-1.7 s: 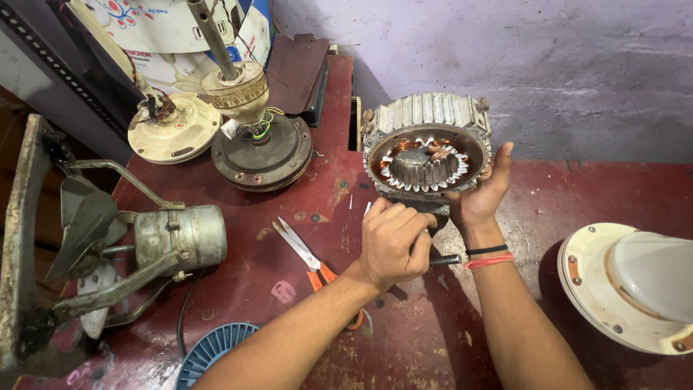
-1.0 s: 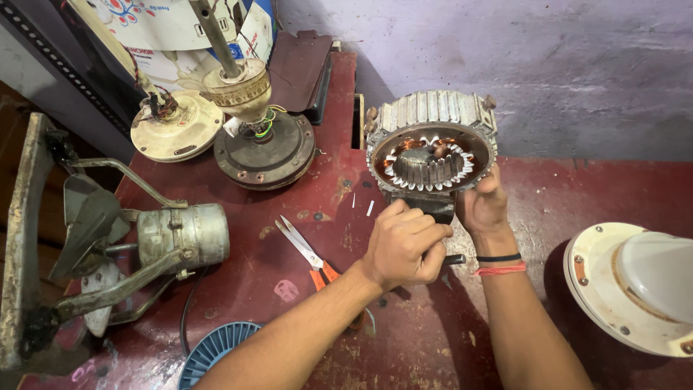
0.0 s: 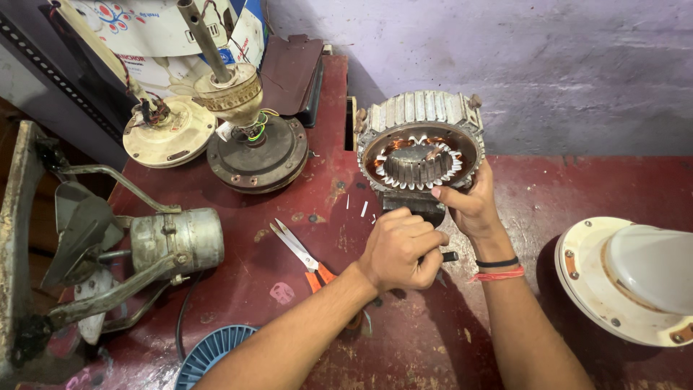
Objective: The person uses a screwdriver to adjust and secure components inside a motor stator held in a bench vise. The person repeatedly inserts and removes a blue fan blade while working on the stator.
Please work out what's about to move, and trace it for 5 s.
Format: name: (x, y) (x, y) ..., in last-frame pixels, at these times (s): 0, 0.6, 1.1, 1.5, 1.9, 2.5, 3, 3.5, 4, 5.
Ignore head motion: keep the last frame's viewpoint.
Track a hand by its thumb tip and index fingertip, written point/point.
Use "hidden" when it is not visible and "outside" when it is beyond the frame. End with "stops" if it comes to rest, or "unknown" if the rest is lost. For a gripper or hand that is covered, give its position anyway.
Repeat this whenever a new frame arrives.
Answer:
left hand: (432, 247)/(440, 245) (434, 254)/(438, 253) (427, 222)/(429, 216) (417, 205)/(420, 190) (418, 206)/(423, 195) (420, 206)/(422, 196) (422, 215)/(426, 195) (424, 222)/(448, 197) (446, 232)/(446, 208) (424, 198)/(419, 179)
right hand: (435, 190)/(447, 144) (427, 189)/(437, 149) (442, 196)/(457, 142) (445, 204)/(451, 200) (448, 215)/(451, 218) (409, 350)/(412, 346) (453, 222)/(465, 218) (441, 272)/(443, 267) (437, 310)/(440, 298) (441, 169)/(453, 171)

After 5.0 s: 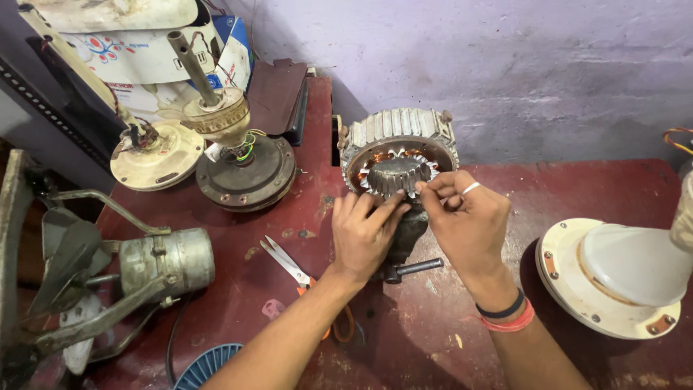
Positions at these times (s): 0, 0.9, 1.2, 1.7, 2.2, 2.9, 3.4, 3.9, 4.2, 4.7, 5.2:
motor stator with copper windings: (398, 155) (399, 159) (400, 156) (398, 163) (398, 164) (399, 164) (399, 162) (401, 163) (399, 160) (396, 157) (390, 170)
left hand: (408, 209)/(401, 192) (405, 205)/(397, 175) (404, 204)/(395, 186) (406, 213)/(405, 212) (405, 222)/(413, 213) (408, 225)/(420, 189) (409, 212)/(411, 189) (405, 224)/(413, 207) (412, 230)/(422, 213) (414, 233)/(424, 217) (413, 259)/(425, 246)
right hand: (421, 182)/(431, 183) (470, 128)/(411, 139) (474, 141)/(415, 143) (475, 160)/(424, 170) (485, 162)/(426, 169) (489, 161)/(424, 156) (488, 159)/(425, 154) (487, 159)/(429, 154) (482, 172)/(427, 161) (425, 199)/(422, 157) (405, 214)/(412, 170)

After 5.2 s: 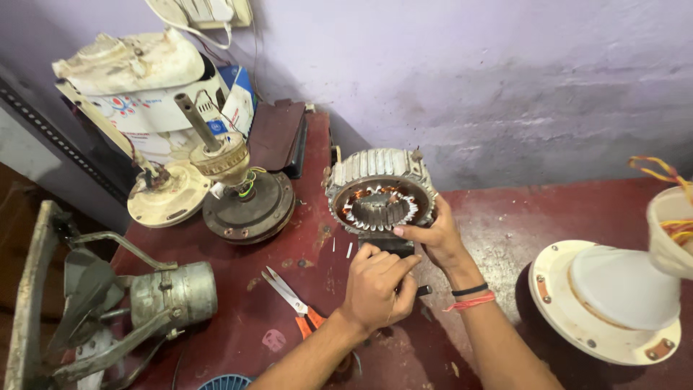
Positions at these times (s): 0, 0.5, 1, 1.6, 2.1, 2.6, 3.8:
motor stator with copper windings: (380, 192) (383, 209) (389, 187) stops
left hand: (408, 273)/(418, 259) (399, 305)/(406, 290) (391, 230)/(389, 215) (407, 226)/(397, 201) (410, 226)/(397, 193) (404, 228)/(400, 190) (386, 243)/(386, 216)
right hand: (398, 230)/(402, 189) (401, 246)/(404, 204) (429, 223)/(446, 208) (543, 283)/(533, 234) outside (416, 222)/(426, 220) (468, 295)/(471, 293)

